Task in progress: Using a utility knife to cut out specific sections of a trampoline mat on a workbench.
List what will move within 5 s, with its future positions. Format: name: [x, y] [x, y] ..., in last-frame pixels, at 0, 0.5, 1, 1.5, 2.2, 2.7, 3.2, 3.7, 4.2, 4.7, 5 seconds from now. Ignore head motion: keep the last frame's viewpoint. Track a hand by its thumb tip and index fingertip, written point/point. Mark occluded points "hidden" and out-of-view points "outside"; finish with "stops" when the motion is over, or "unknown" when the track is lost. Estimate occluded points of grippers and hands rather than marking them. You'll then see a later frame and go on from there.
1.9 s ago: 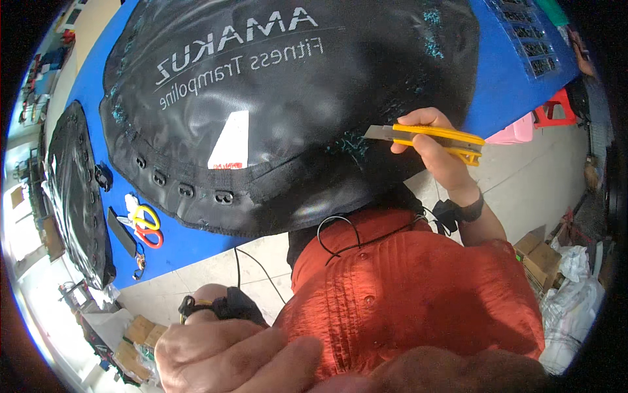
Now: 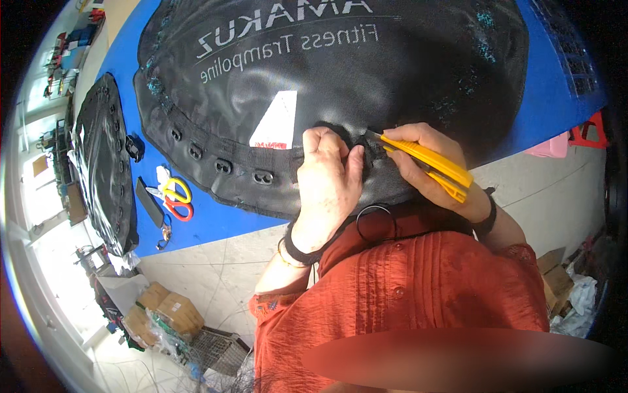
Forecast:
yellow utility knife: [428, 163] [432, 169] [442, 178] [434, 168] [440, 178] [441, 179] [436, 170] [436, 175] [432, 170] [435, 175] [441, 177]
right hand: [397, 155]/[392, 136] [403, 163]/[399, 145] [413, 173]/[408, 158] [403, 161]/[396, 143] [408, 173]/[404, 157] [409, 176]/[405, 160] [402, 165]/[397, 145] [405, 171]/[400, 153] [400, 163]/[396, 147] [404, 170]/[401, 155] [408, 173]/[405, 158]

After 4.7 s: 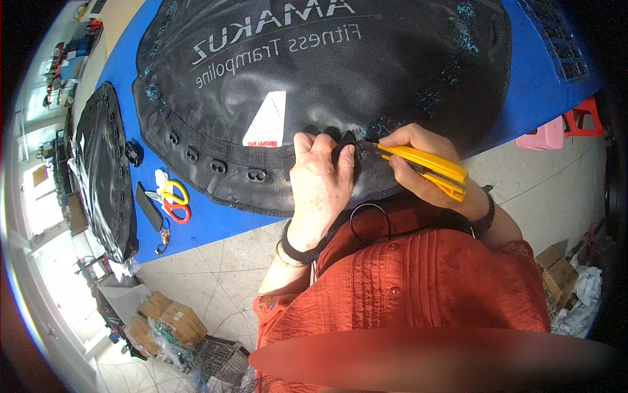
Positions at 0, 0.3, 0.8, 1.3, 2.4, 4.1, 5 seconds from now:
yellow utility knife: [425, 164] [431, 166] [418, 151] [418, 150] [432, 166] [413, 150] [430, 162]
right hand: [394, 162]/[390, 146] [398, 165]/[394, 150] [384, 144]/[379, 128] [384, 145]/[379, 130] [396, 165]/[391, 149] [381, 145]/[377, 129] [397, 161]/[393, 146]

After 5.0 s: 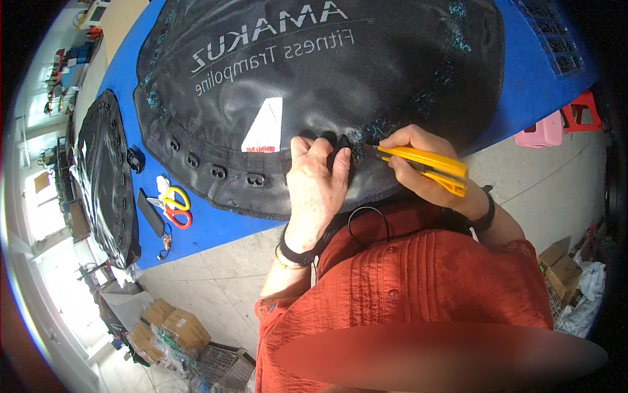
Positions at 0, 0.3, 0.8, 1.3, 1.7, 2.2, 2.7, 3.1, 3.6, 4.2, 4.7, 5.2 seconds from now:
yellow utility knife: [426, 162] [415, 163] [421, 167] [472, 155] [500, 138] [503, 126] [512, 102] [436, 13] [417, 14] [402, 35] [399, 43] [398, 45]
round black Amakuz trampoline mat: [319, 71] [321, 70] [320, 70] [326, 54] [322, 34] [317, 24] outside outside [315, 16] [316, 27] stops
left hand: [344, 151]/[331, 151] [344, 151]/[330, 151] [343, 151]/[330, 151] [338, 155]/[324, 150] [334, 153]/[323, 155] [328, 139]/[324, 150] [342, 90]/[340, 98] [349, 81]/[344, 87] [347, 92]/[336, 92] [349, 94]/[340, 104] [348, 96]/[339, 111] [348, 95]/[339, 110]
right hand: [393, 163]/[388, 147] [382, 160]/[377, 143] [391, 167]/[387, 151] [446, 155]/[439, 146] [479, 129]/[472, 119] [482, 116]/[476, 107] [485, 89]/[482, 73] [392, 12]/outside [373, 23]/[361, 13] [364, 61]/[366, 62] [361, 63]/[361, 64] [365, 71]/[363, 69]

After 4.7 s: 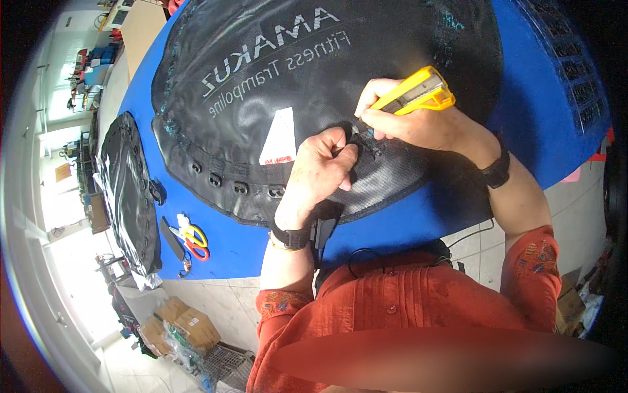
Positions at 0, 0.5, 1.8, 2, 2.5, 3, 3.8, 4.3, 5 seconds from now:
yellow utility knife: [409, 95] [408, 97] [415, 92] [412, 95] [412, 98] [412, 105] [417, 101] [424, 92] [414, 114]
left hand: [355, 148]/[345, 164] [355, 147]/[344, 164] [358, 148]/[342, 161] [357, 147]/[344, 161] [357, 146]/[344, 161] [358, 147]/[342, 160] [356, 147]/[342, 160] [349, 136]/[341, 150] [351, 139]/[340, 151]
right hand: [366, 119]/[367, 119] [370, 128]/[370, 124] [383, 127]/[380, 126] [378, 129]/[377, 127] [374, 128]/[374, 124] [376, 133]/[374, 127] [384, 137]/[381, 129] [377, 124]/[375, 116] [376, 132]/[367, 119]

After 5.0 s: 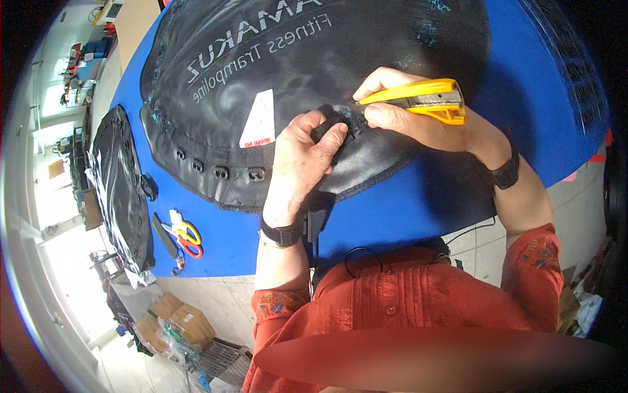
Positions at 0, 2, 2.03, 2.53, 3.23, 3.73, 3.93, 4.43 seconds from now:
yellow utility knife: [414, 98] [408, 116] [409, 116] [413, 116] [414, 112] [404, 116] [401, 118] [403, 122]
right hand: [372, 118]/[363, 104] [373, 129]/[367, 113] [373, 129]/[366, 113] [377, 140]/[369, 122] [380, 133]/[368, 109] [373, 132]/[358, 107] [368, 136]/[358, 112] [375, 135]/[360, 114]

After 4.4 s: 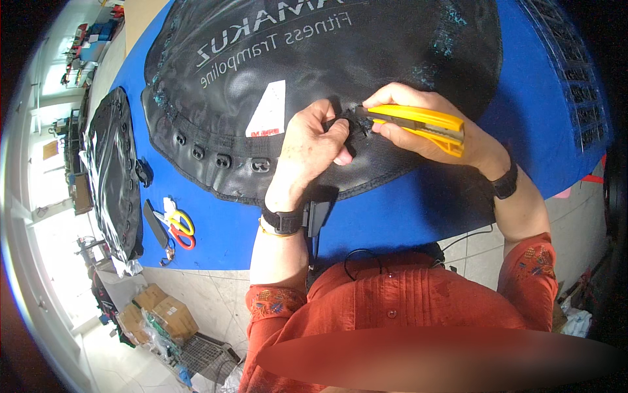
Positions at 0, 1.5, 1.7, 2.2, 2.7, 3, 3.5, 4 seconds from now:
right hand: [387, 134]/[373, 112] [395, 131]/[382, 113] [389, 132]/[377, 111] [393, 145]/[381, 127] [395, 146]/[384, 128] [394, 145]/[384, 128] [392, 141]/[378, 116] [385, 136]/[372, 110]

